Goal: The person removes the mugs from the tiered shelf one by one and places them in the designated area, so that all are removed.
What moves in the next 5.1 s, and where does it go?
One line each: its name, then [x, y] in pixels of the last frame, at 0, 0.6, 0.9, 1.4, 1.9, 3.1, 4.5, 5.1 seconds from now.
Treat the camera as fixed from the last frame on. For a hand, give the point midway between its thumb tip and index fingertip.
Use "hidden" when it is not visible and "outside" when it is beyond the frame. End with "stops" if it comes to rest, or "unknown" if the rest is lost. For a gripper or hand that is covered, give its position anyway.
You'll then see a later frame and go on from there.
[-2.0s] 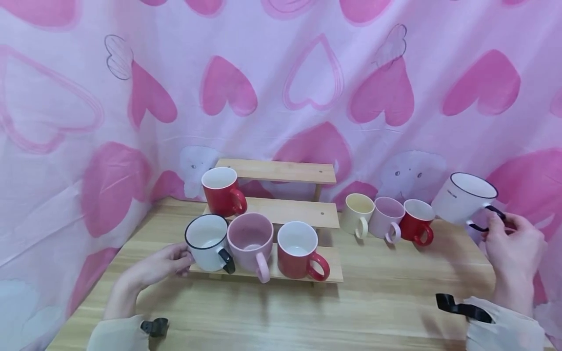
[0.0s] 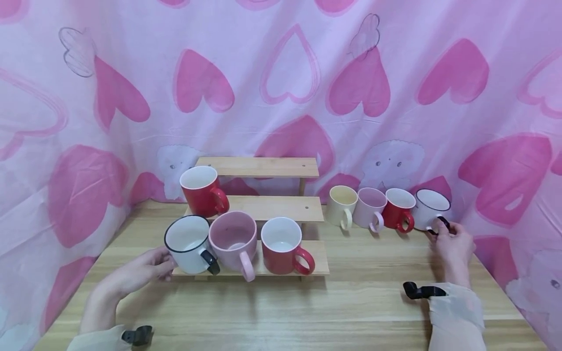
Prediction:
right hand: [446, 224] [440, 224] [443, 223] [460, 215] [430, 192] [272, 219] [213, 203] [214, 186]

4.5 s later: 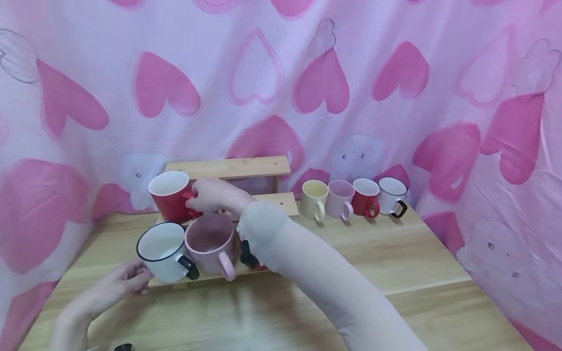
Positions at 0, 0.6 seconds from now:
right hand: [188, 208] [188, 190]

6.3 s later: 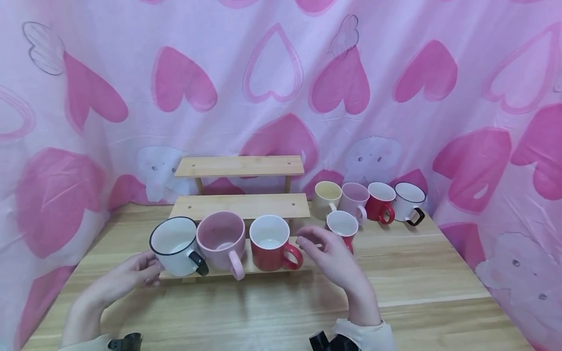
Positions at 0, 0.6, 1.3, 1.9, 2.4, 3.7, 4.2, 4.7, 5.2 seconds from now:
red mug with white interior: [270, 243] [270, 243] [270, 242] [271, 238] [294, 218] [387, 213] [378, 226] [374, 232] [372, 234]
right hand: [297, 239] [290, 253] [293, 263] [292, 248] [316, 234] [403, 230] [393, 240] [386, 246] [384, 248]

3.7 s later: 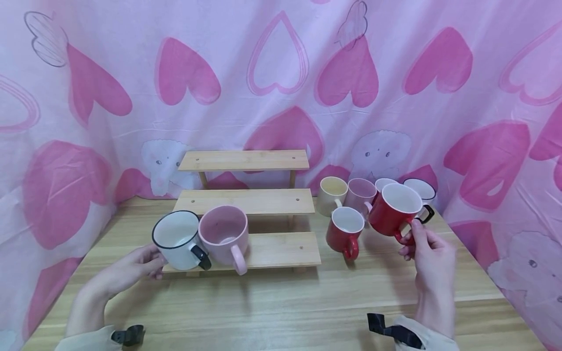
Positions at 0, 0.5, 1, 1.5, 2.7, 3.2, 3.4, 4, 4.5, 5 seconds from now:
red mug with white interior: [395, 210] [385, 223] [381, 230] stops
right hand: [412, 228] [400, 238] [393, 244] [391, 246] [395, 244] [411, 239] [415, 233] [377, 219] [320, 226] [270, 244]

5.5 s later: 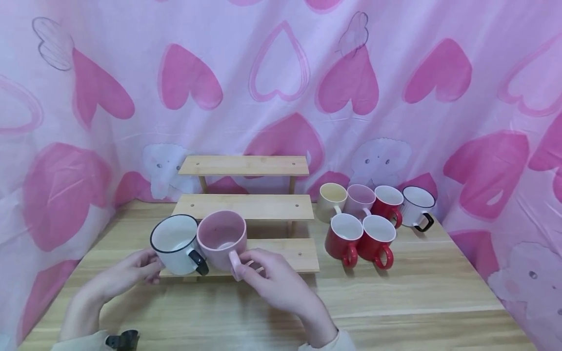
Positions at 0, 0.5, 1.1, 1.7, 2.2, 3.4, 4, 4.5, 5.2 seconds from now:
large pink mug: [222, 240] [222, 240] [225, 241] [227, 240] [234, 235] [325, 200] [386, 205] [420, 214] [430, 218]
right hand: [232, 269] [230, 277] [237, 274] [243, 267] [253, 261] [346, 236] [420, 234] [457, 240] [462, 241]

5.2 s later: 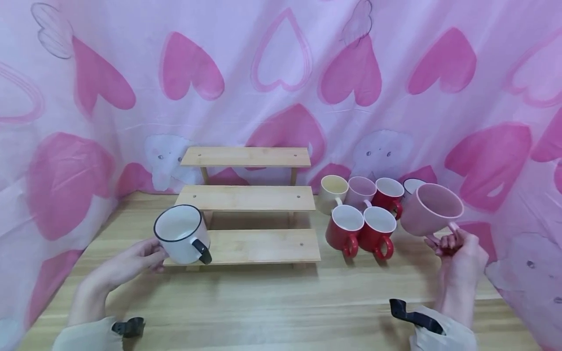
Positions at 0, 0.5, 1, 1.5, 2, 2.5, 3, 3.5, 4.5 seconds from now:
large pink mug: [430, 210] [429, 225] [420, 226] [413, 228] stops
right hand: [462, 233] [457, 244] [445, 246] [438, 248] [435, 249] [434, 242] [450, 240] [445, 226] [291, 217]

